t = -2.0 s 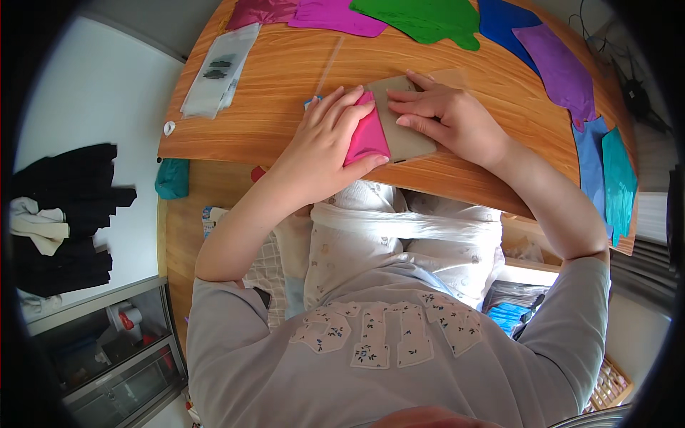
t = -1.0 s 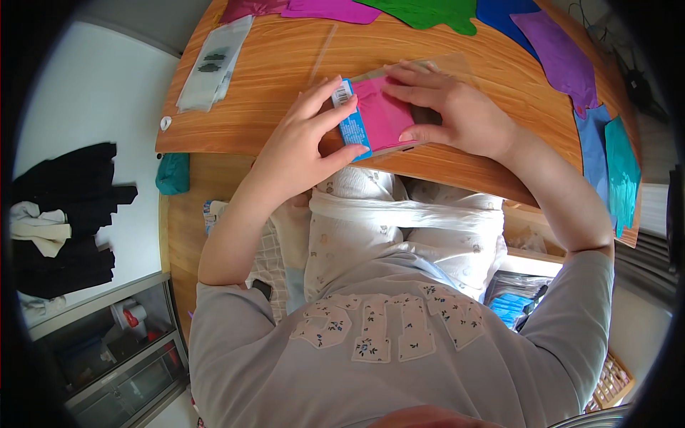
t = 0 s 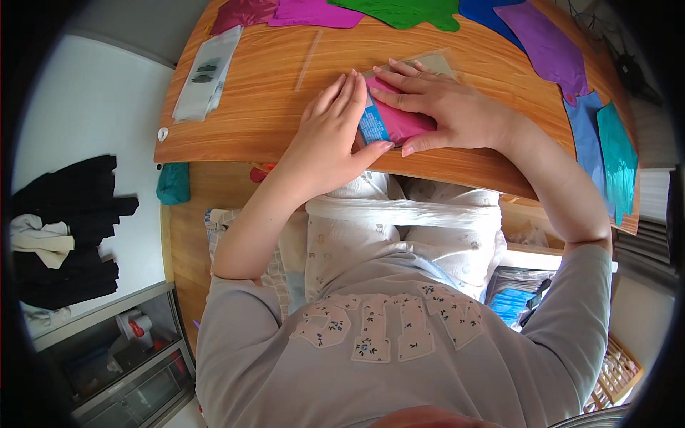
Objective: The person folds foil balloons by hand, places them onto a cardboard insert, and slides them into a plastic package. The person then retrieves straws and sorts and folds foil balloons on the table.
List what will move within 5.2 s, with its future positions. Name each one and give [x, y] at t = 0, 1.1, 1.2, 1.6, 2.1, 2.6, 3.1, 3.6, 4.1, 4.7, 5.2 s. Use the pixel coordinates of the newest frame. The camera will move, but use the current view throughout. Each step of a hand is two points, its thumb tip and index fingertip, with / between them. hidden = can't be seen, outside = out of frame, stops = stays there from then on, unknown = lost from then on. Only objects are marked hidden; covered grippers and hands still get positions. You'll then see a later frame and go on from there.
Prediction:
folded pink foil balloon: [398, 112] [353, 175] [350, 170] [339, 154] [352, 145] [355, 133] [377, 140] [388, 148] [408, 156] [407, 158] [400, 157]
cardboard insert with blue barcode flap: [407, 104] [365, 164] [361, 159] [344, 148] [355, 141] [351, 128] [366, 144] [369, 142] [384, 147] stops
clear plastic package sleeve: [407, 102] [363, 164] [359, 161] [341, 152] [354, 144] [352, 133] [370, 148] [373, 146] [388, 151] stops
single clear straw: [308, 60] [308, 60] [308, 60] [310, 81] [410, 183] [421, 202] [441, 180] [439, 178] hidden hidden hidden
left hand: [383, 145]/[361, 76] [324, 212]/[334, 206] [319, 211]/[330, 205] [329, 234]/[338, 209] [332, 197]/[344, 178] [368, 179]/[366, 170] [423, 187]/[416, 172] [408, 188]/[381, 109] [411, 194]/[397, 119] [407, 201]/[404, 132] [394, 200]/[407, 134]
right hand: [407, 154]/[375, 84] [370, 66]/[333, 48] [339, 55]/[298, 56] [337, 88]/[305, 75] [452, 200]/[456, 195] [451, 222]/[464, 218] [454, 173]/[466, 184] [461, 176]/[470, 174] [453, 188]/[444, 168] [450, 180]/[444, 165] [444, 178]/[434, 163]

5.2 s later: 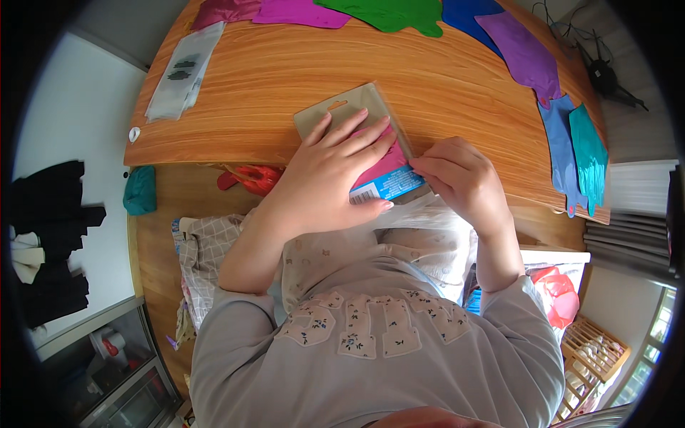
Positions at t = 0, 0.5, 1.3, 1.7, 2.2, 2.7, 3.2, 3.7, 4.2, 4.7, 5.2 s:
folded pink foil balloon: [383, 158] [377, 151] [367, 155] [376, 157] [374, 148] [382, 153] [388, 151] [396, 165] [385, 170] [402, 183] [473, 160]
cardboard insert with blue barcode flap: [364, 146] [366, 143] [362, 147] [373, 149] [374, 142] [382, 149] [390, 143] [401, 148] [390, 154] [411, 159] [484, 142]
clear plastic package sleeve: [367, 150] [369, 148] [363, 150] [374, 152] [376, 146] [382, 153] [391, 143] [404, 148] [393, 154] [412, 159] [486, 141]
left hand: [380, 200]/[393, 135] [381, 195]/[383, 119] [342, 211]/[353, 229] [348, 213]/[369, 228] [318, 200]/[333, 202] [353, 213]/[355, 183] [353, 195]/[352, 174] [352, 196]/[334, 149] [308, 180]/[370, 171] [397, 247]/[398, 227] [237, 197]/[229, 180]
right hand: [428, 178]/[420, 163] [426, 172]/[419, 159] [368, 236]/[356, 227] [378, 254]/[382, 248] [469, 246]/[464, 189] [417, 214]/[417, 191] [422, 204]/[423, 196] [431, 217]/[436, 207] [422, 215]/[425, 211] [422, 233]/[429, 224] [491, 216]/[495, 207]

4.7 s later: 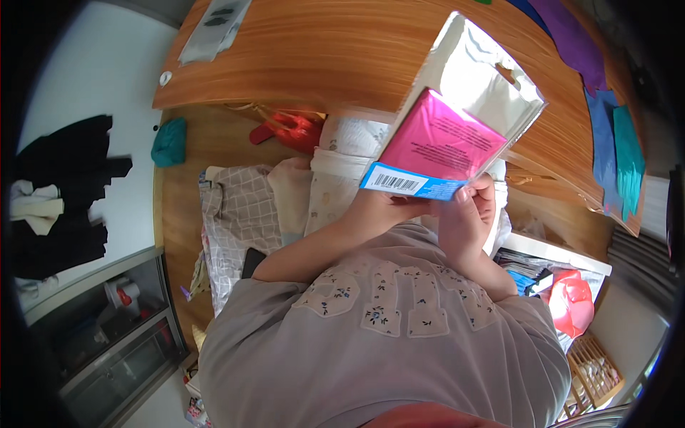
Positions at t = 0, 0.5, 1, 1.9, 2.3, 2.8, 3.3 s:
folded pink foil balloon: [442, 139] [516, 129] [536, 149] [511, 326] [518, 323] hidden hidden
cardboard insert with blue barcode flap: [454, 116] [529, 112] [551, 133] [517, 322] [522, 319] hidden hidden
clear plastic package sleeve: [455, 116] [531, 112] [553, 133] [516, 322] [522, 319] hidden hidden
left hand: [429, 208]/[432, 188] [267, 143]/[260, 126] [276, 136]/[278, 120] [270, 126]/[268, 119] [266, 119]/[267, 117] [271, 121]/[269, 120] [252, 119]/[249, 121]
right hand: [458, 193]/[466, 186] [530, 189]/[535, 180] [547, 206]/[551, 195] [502, 343]/[503, 343] [509, 332]/[514, 331] [510, 301]/[510, 302] [568, 304]/[569, 301]

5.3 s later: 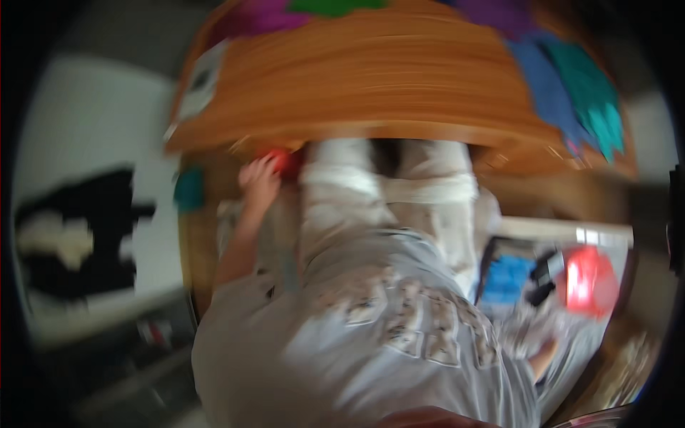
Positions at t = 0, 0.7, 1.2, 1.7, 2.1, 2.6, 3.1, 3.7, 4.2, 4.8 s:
bundle of clear straws: hidden hidden hidden hidden [539, 269] [302, 201] [233, 285] [240, 293] [233, 309] [234, 308]
left hand: [276, 175]/[275, 159] [281, 231]/[277, 219] [317, 208]/[318, 198] [390, 218]/[399, 216] [472, 268]/[508, 228] [329, 217]/[338, 213] [237, 281]/[243, 279] [237, 288]/[241, 293] [227, 301]/[231, 307] [228, 300]/[233, 308]
right hand: [568, 311]/[559, 302] [481, 150]/[481, 155] [503, 136]/[508, 141] [595, 389]/[590, 392] [597, 229]/[592, 252] [283, 195]/[290, 190] [252, 268]/[231, 260] [215, 277]/[208, 280] [246, 290]/[244, 292] [258, 292]/[259, 294]

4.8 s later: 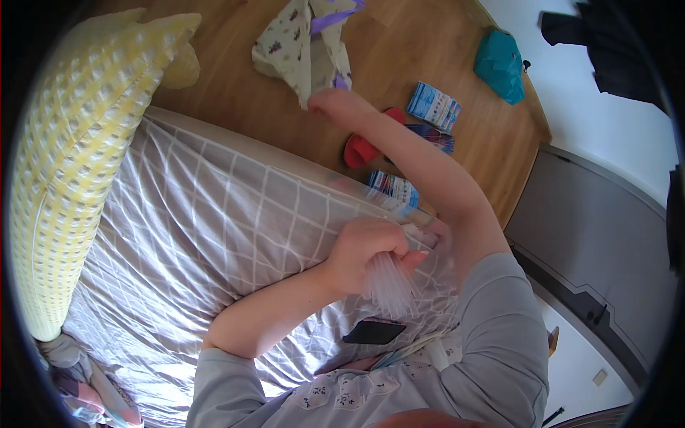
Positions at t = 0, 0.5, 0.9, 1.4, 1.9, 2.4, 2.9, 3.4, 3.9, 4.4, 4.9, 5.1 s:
bundle of clear straws: [390, 280] [389, 277] [399, 279] [404, 277] [408, 274] [410, 275] [405, 273] [338, 234] [318, 165] [348, 98] [495, 308] [493, 378]
floral bag with purple handles: [303, 48] [302, 100] [306, 104] [296, 99] [293, 97] [288, 89] [279, 76] [390, 187] stops
stack of blue printed cards: hidden hidden hidden hidden hidden hidden hidden [338, 71] [529, 315] [487, 417] [503, 367] [503, 368]
left hand: [416, 253]/[388, 260] [419, 255]/[393, 254] [422, 257]/[395, 254] [427, 255]/[398, 253] [426, 251]/[397, 253] [427, 252]/[397, 254] [423, 249]/[394, 253] [392, 221]/[370, 234] [331, 148]/[326, 148] [376, 110]/[352, 96] [487, 302]/[478, 295] [480, 380]/[478, 370]
right hand: [319, 114]/[314, 112] [315, 128]/[311, 124] [324, 103]/[322, 95] [304, 103]/[298, 89] [302, 99]/[296, 86] [290, 97]/[278, 92] [284, 61]/[282, 52] [354, 78]/[346, 57] [550, 347]/[554, 327] outside/[499, 422] [509, 383]/[507, 377] [504, 385]/[503, 385]

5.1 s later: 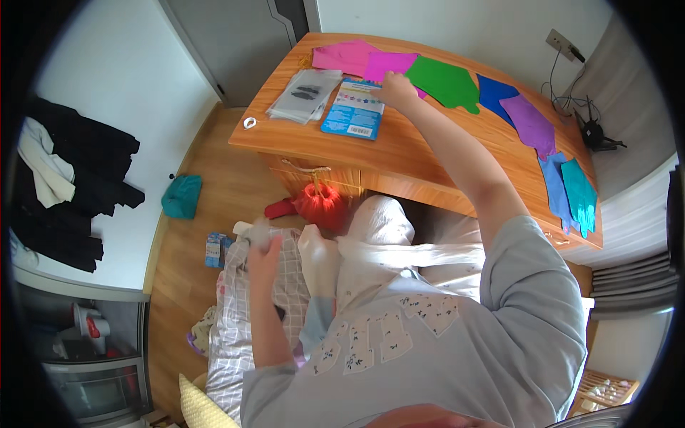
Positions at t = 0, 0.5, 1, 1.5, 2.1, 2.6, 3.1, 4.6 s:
bundle of clear straws: [260, 234] [378, 120] [390, 116] [380, 116] [395, 114] stops
stack of pink foil balloons: [342, 58] [342, 58] [342, 58] [342, 58] [342, 58] [342, 58] [342, 53] [436, 3]
left hand: [278, 236]/[276, 238] [392, 126]/[366, 123] [404, 127]/[383, 114] [390, 137]/[385, 120] [394, 139]/[390, 121] [382, 122]/[379, 108] [326, 67]/[313, 65] [308, 58]/[303, 54]
right hand: [376, 91]/[388, 81] [387, 106]/[394, 90] [387, 98]/[389, 93] [381, 99]/[386, 94] [409, 74]/[399, 80] [413, 68]/[405, 75] [348, 79]/[348, 77] [466, 4]/outside

